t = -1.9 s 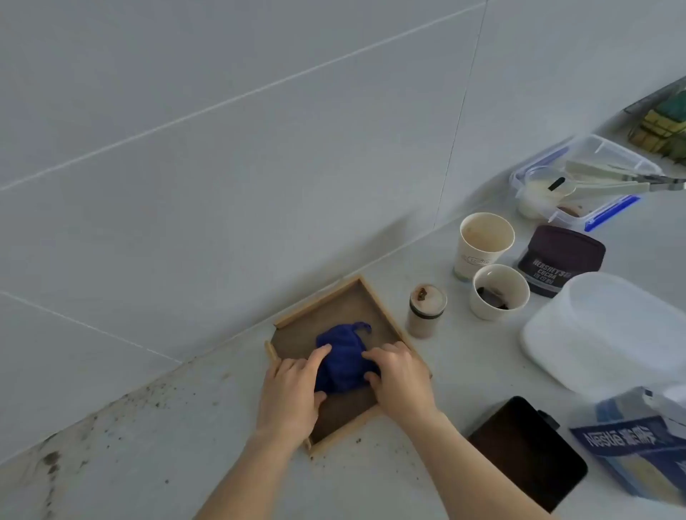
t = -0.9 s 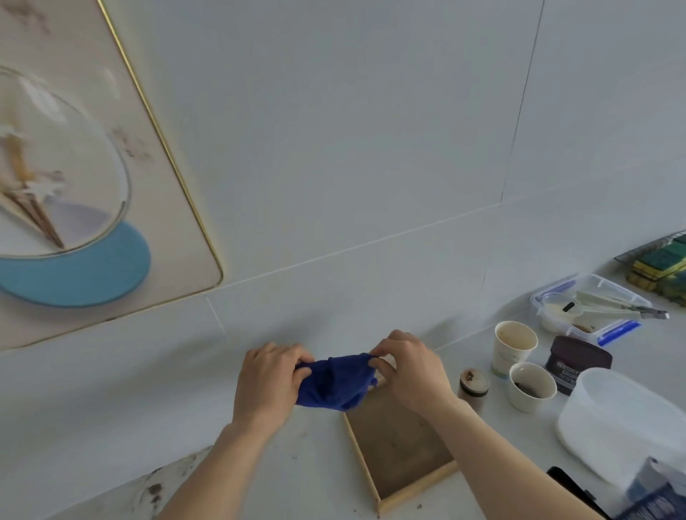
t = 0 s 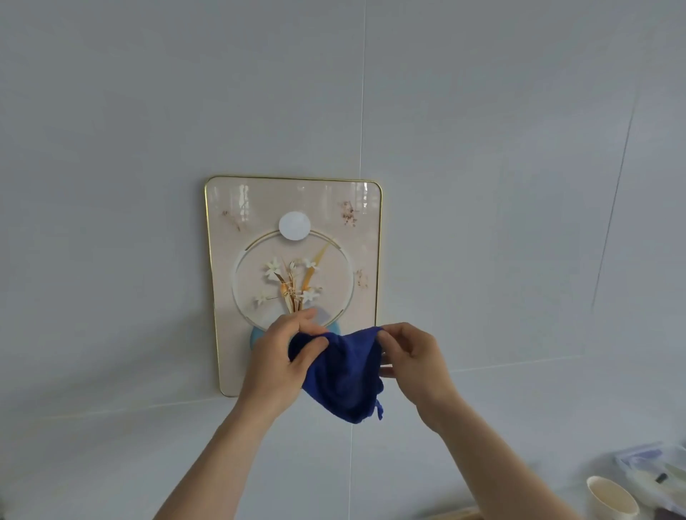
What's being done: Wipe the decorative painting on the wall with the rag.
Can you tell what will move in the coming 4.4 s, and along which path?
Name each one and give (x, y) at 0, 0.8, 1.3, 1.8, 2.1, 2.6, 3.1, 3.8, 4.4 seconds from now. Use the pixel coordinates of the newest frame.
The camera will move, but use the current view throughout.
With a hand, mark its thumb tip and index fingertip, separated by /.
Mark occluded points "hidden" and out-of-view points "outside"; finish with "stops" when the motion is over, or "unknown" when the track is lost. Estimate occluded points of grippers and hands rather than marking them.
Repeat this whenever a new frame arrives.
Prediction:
blue rag: (345, 373) (373, 291) (354, 267) (353, 322) (381, 364) (374, 226) (334, 208) (340, 218) (355, 212)
left hand: (322, 340)/(328, 332) (327, 288)/(323, 268) (321, 282)/(310, 251) stops
right hand: (386, 337)/(374, 342) (377, 282)/(384, 253) (347, 267)/(357, 243) (366, 321)/(351, 304) (384, 365)/(357, 352) (373, 218)/(380, 193) (330, 209)/(337, 185) (336, 228)/(333, 210) (352, 223)/(352, 206)

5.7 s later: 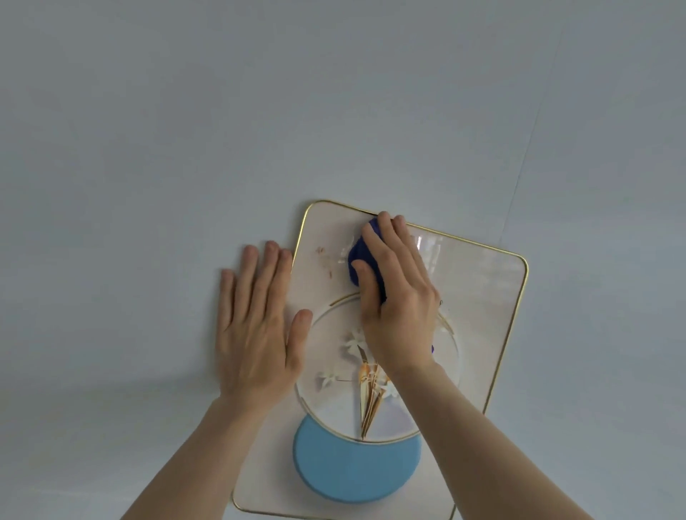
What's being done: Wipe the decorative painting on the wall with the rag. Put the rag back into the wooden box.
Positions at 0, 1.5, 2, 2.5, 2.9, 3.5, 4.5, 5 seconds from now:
blue rag: (367, 257) (349, 312) (361, 351) (376, 371) outside outside outside outside
left hand: (301, 303)/(279, 252) (299, 308)/(285, 257) (300, 306)/(283, 257) (276, 331)/(269, 285) (379, 441)/(383, 382) (497, 511)/(511, 503) outside outside
right hand: (365, 258)/(371, 228) (328, 317)/(316, 294) (337, 361)/(323, 336) (367, 376)/(330, 360) (432, 441)/(430, 433) outside outside outside

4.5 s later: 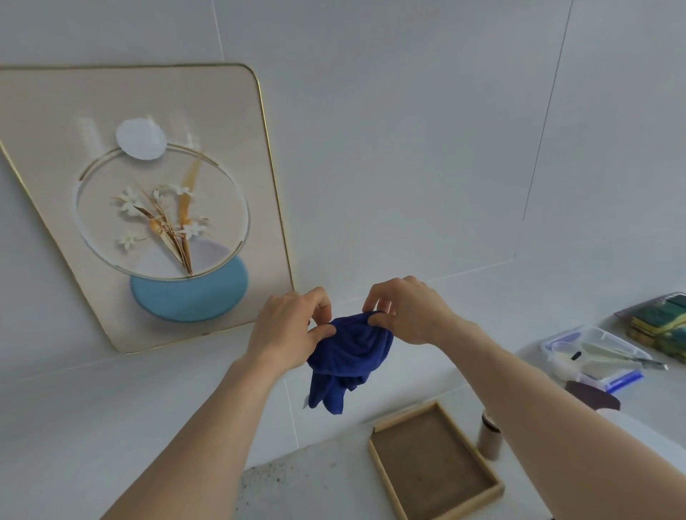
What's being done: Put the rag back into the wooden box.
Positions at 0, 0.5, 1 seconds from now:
blue rag: (346, 357) (424, 412) (437, 457)
left hand: (335, 325)/(326, 318) (410, 391)/(406, 385) (424, 440)/(424, 432)
right hand: (372, 315)/(366, 314) (433, 381)/(428, 377) (459, 446)/(442, 439)

